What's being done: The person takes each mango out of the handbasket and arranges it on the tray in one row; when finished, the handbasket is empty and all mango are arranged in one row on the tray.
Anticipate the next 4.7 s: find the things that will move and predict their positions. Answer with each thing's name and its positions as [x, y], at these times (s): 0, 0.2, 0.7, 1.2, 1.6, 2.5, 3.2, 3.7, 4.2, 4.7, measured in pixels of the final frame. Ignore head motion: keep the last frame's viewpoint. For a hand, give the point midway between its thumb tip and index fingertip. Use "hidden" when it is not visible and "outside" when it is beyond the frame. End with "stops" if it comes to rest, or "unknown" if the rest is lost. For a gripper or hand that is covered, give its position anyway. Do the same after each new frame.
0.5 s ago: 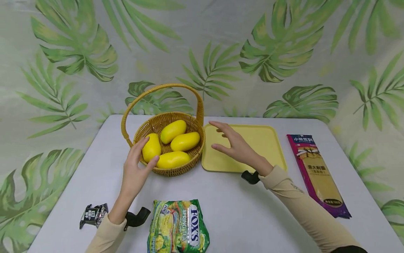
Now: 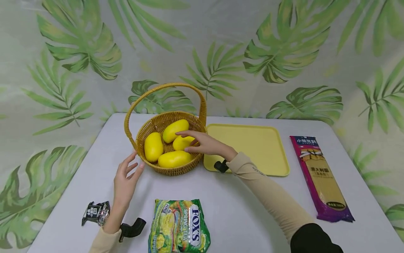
yellow mango: [175, 160] [175, 160] [173, 159] [171, 156] [176, 146] [219, 140] [218, 146] stops
left hand: [144, 157] [146, 157] [155, 154] stops
right hand: [184, 142] [179, 147] [176, 158] [174, 152] [184, 140] [227, 127] [218, 135] [219, 134] [223, 131] [214, 125]

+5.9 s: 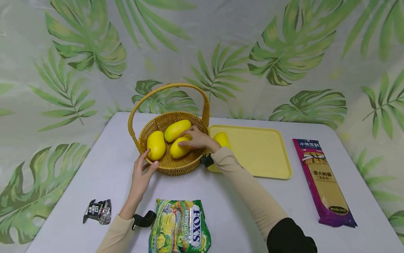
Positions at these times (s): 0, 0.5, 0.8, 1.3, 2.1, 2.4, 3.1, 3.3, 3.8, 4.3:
yellow mango: [182, 146] [183, 149] [183, 146] [203, 136] [244, 144] [242, 147] stops
right hand: [182, 140] [181, 143] [184, 140] [206, 130] [247, 137] [245, 141] [244, 142] [245, 142] [249, 137] [218, 131]

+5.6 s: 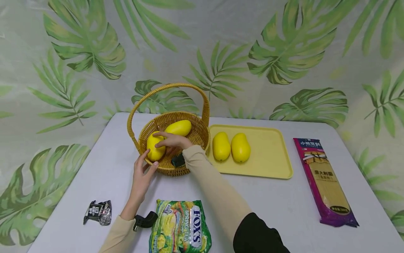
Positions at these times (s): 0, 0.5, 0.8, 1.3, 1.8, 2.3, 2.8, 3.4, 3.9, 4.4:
yellow mango: [156, 146] [158, 149] [161, 146] [176, 139] [203, 137] [240, 139] [263, 145] [260, 149] stops
right hand: [158, 140] [157, 146] [161, 143] [177, 135] [205, 134] [244, 135] [265, 142] [263, 145] [268, 138] [245, 132]

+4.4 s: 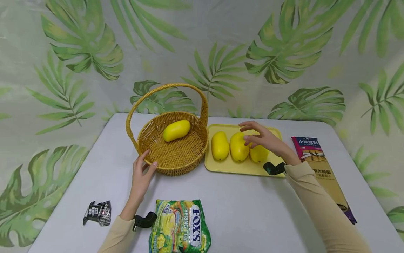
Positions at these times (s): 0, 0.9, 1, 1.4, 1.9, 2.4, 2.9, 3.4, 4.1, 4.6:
yellow mango: [177, 131] [175, 131] [175, 131] [173, 131] [170, 134] [172, 139] [169, 137] [172, 133] [212, 134] [250, 134]
right hand: [244, 131] [179, 124] [177, 124] [175, 127] [174, 134] [176, 137] [170, 131] [176, 126] [215, 127] [254, 127]

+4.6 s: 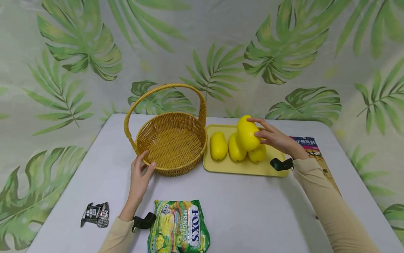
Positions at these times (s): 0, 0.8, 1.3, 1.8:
yellow mango: [249, 134] [279, 146] [275, 148] [274, 150]
right hand: [252, 126] [282, 139] [277, 141] [279, 143]

